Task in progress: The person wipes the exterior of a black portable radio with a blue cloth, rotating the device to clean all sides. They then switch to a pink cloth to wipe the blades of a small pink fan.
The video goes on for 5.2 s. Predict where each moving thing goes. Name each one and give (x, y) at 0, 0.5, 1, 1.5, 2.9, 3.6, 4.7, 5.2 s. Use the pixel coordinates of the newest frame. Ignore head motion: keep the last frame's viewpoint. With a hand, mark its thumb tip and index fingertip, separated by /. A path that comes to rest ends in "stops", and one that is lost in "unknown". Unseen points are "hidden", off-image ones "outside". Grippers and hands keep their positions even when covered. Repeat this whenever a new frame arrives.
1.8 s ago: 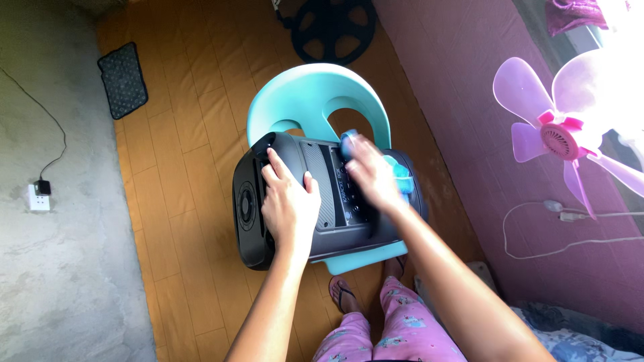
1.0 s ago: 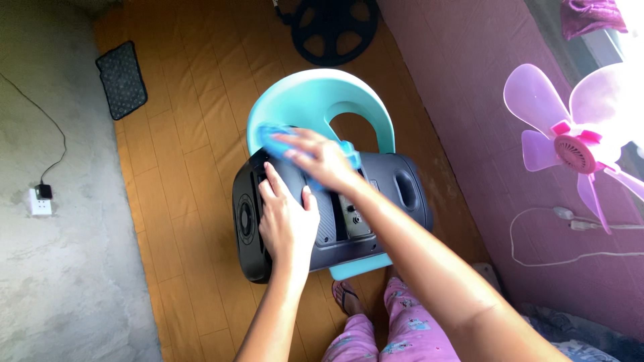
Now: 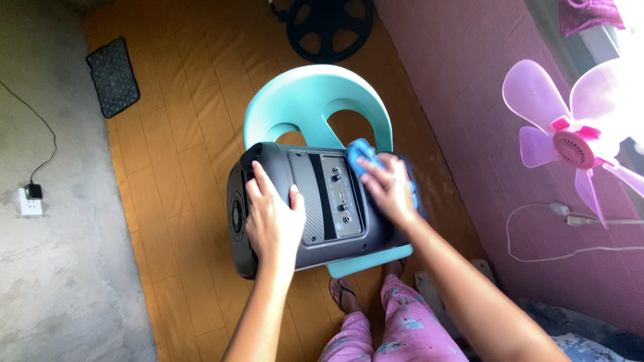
black portable radio speaker: (322, 207) (325, 207) (319, 215) (321, 220) (321, 224) (342, 201) (346, 210) (340, 205)
blue cloth: (370, 164) (381, 151) (437, 204) (407, 224) (369, 173) (433, 188) (426, 220) (425, 185)
left hand: (294, 189)/(251, 165) (293, 188)/(252, 163) (298, 190)/(254, 165) (296, 186)/(251, 164) (352, 167)/(295, 151) (414, 210)/(405, 163) (285, 201)/(274, 179) (291, 226)/(266, 211)
right hand: (367, 179)/(367, 163) (378, 161)/(377, 149) (437, 189)/(451, 174) (393, 231)/(412, 213) (350, 183)/(355, 158) (404, 207)/(428, 182) (404, 217)/(433, 167) (406, 184)/(408, 133)

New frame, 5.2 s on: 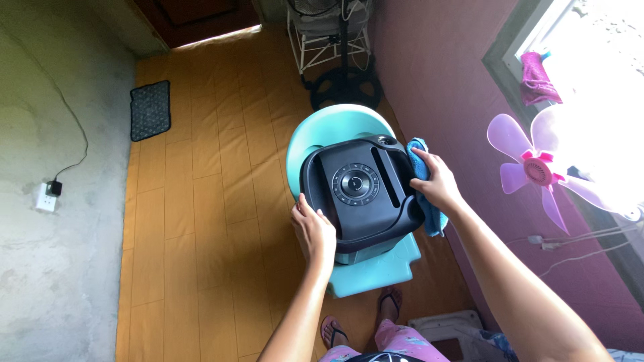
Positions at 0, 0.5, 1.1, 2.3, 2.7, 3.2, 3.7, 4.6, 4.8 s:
blue cloth: (426, 186) (379, 192) (385, 216) (411, 185) (417, 164) (424, 219) (474, 205) (443, 170) (433, 192)
left hand: (318, 209)/(300, 194) (321, 213)/(306, 186) (301, 212)/(284, 194) (372, 191)/(351, 161) (369, 187)/(347, 161) (361, 187)/(339, 161) (363, 187)/(342, 160) (363, 187)/(340, 161) (360, 189)/(336, 161)
right hand: (412, 184)/(415, 148) (338, 213)/(326, 192) (352, 245)/(333, 230) (388, 168)/(378, 147) (384, 159)/(383, 152) (386, 195)/(395, 189) (438, 178)/(443, 174) (397, 182)/(402, 180) (408, 177)/(409, 178)

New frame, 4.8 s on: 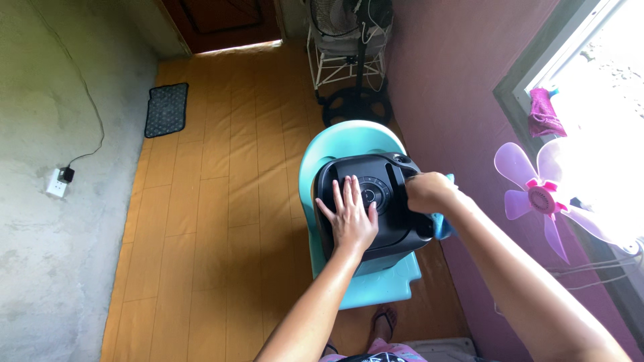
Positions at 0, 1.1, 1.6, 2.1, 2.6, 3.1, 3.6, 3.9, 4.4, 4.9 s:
blue cloth: (442, 216) (435, 214) (431, 213) (387, 170) (382, 168) (352, 176) (366, 233) (382, 243) (423, 192) (415, 174)
left hand: (372, 205)/(351, 176) (356, 196)/(336, 177) (344, 196)/(322, 182) (322, 208)/(313, 185) (326, 204)/(313, 186) (299, 189)/(302, 183) (332, 171)/(326, 164) (353, 178)/(346, 162) (344, 174)/(343, 164) (347, 173)/(346, 159)
right hand: (418, 199)/(418, 200) (420, 196)/(407, 171) (426, 180)/(416, 179) (379, 165)/(383, 145) (382, 151)/(378, 148) (327, 176)/(320, 160) (348, 251)/(338, 231) (381, 250)/(375, 247) (390, 176)/(408, 157) (403, 170)/(404, 150)

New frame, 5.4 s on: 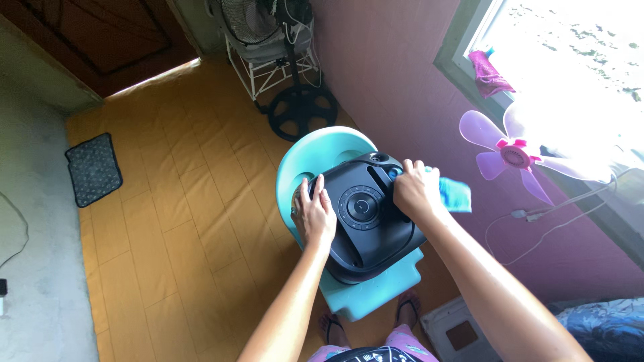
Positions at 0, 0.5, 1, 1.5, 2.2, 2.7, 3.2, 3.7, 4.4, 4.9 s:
blue cloth: (446, 193) (423, 207) (394, 256) (405, 248) (410, 252) (397, 266) (358, 220) (372, 158) (384, 155) (398, 163)
left hand: (324, 191)/(320, 177) (326, 192)/(323, 179) (325, 193)/(322, 179) (324, 194)/(319, 177) (330, 226)/(321, 205) (326, 224)/(303, 200) (313, 213)/(293, 198) (302, 197)/(289, 197) (313, 204)/(302, 173) (310, 208)/(307, 174)
right hand: (401, 190)/(404, 191) (431, 196)/(426, 197) (391, 268)/(401, 260) (409, 258)/(414, 253) (407, 272)/(390, 252) (384, 289)/(373, 265) (343, 274)/(333, 263) (316, 164)/(335, 165) (347, 150)/(354, 148) (402, 178)/(406, 162)

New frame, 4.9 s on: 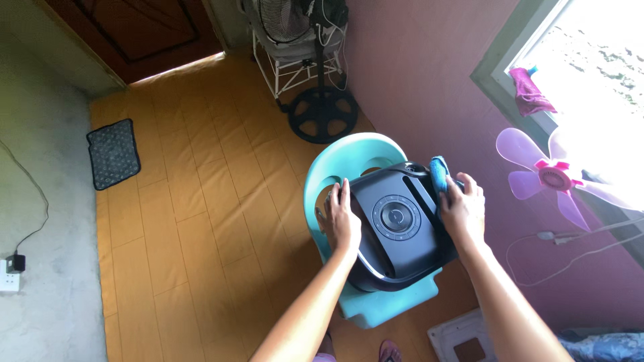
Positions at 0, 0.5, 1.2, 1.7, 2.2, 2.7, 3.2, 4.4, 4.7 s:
black portable radio speaker: (399, 224) (398, 226) (391, 229) (394, 230) (396, 228) (399, 229) (400, 226) (410, 240) (416, 238)
blue cloth: (441, 178) (491, 209) (419, 212) (466, 263) (430, 264) (425, 263) (398, 237) (456, 272) (454, 279)
left hand: (344, 215)/(344, 180) (342, 215)/(340, 181) (340, 214)/(339, 180) (337, 210)/(334, 180) (337, 201)/(326, 180) (340, 203)/(333, 179) (328, 185)/(334, 178) (422, 256)/(438, 228) (417, 239)/(421, 207)
right hand: (444, 194)/(449, 178) (443, 209)/(448, 214) (418, 198)/(407, 184) (449, 231)/(456, 232) (408, 284)/(414, 257) (395, 280)/(394, 251) (345, 245)/(348, 218) (421, 277)/(441, 255) (429, 293)/(435, 273)

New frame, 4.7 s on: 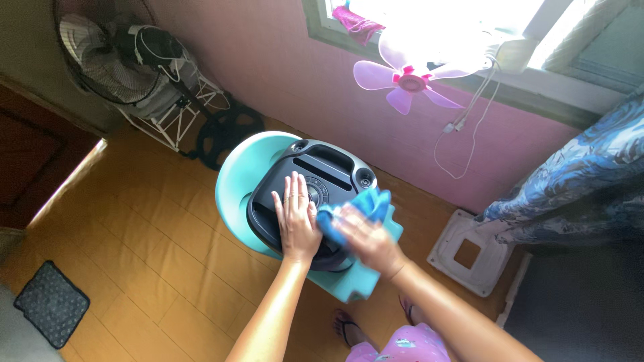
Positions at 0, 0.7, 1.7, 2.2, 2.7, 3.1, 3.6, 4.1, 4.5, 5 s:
blue cloth: (356, 213) (360, 181) (321, 152) (288, 166) (329, 140) (379, 160) (345, 151) (344, 133) (342, 154) (280, 131)
left hand: (312, 202)/(299, 175) (311, 199)/(298, 172) (257, 206)/(241, 197) (252, 208)/(226, 203) (256, 205)/(231, 200) (282, 196)/(258, 175) (283, 193)/(260, 173) (266, 194)/(241, 186) (258, 204)/(235, 203) (271, 164)/(236, 154)
right hand: (348, 236)/(338, 219) (361, 181)/(367, 161) (290, 165)/(275, 143) (255, 193)/(252, 183) (323, 130)/(328, 120) (368, 139)/(374, 128) (346, 143)/(345, 131) (348, 133)/(343, 119) (332, 148)/(325, 155) (289, 123)/(268, 111)

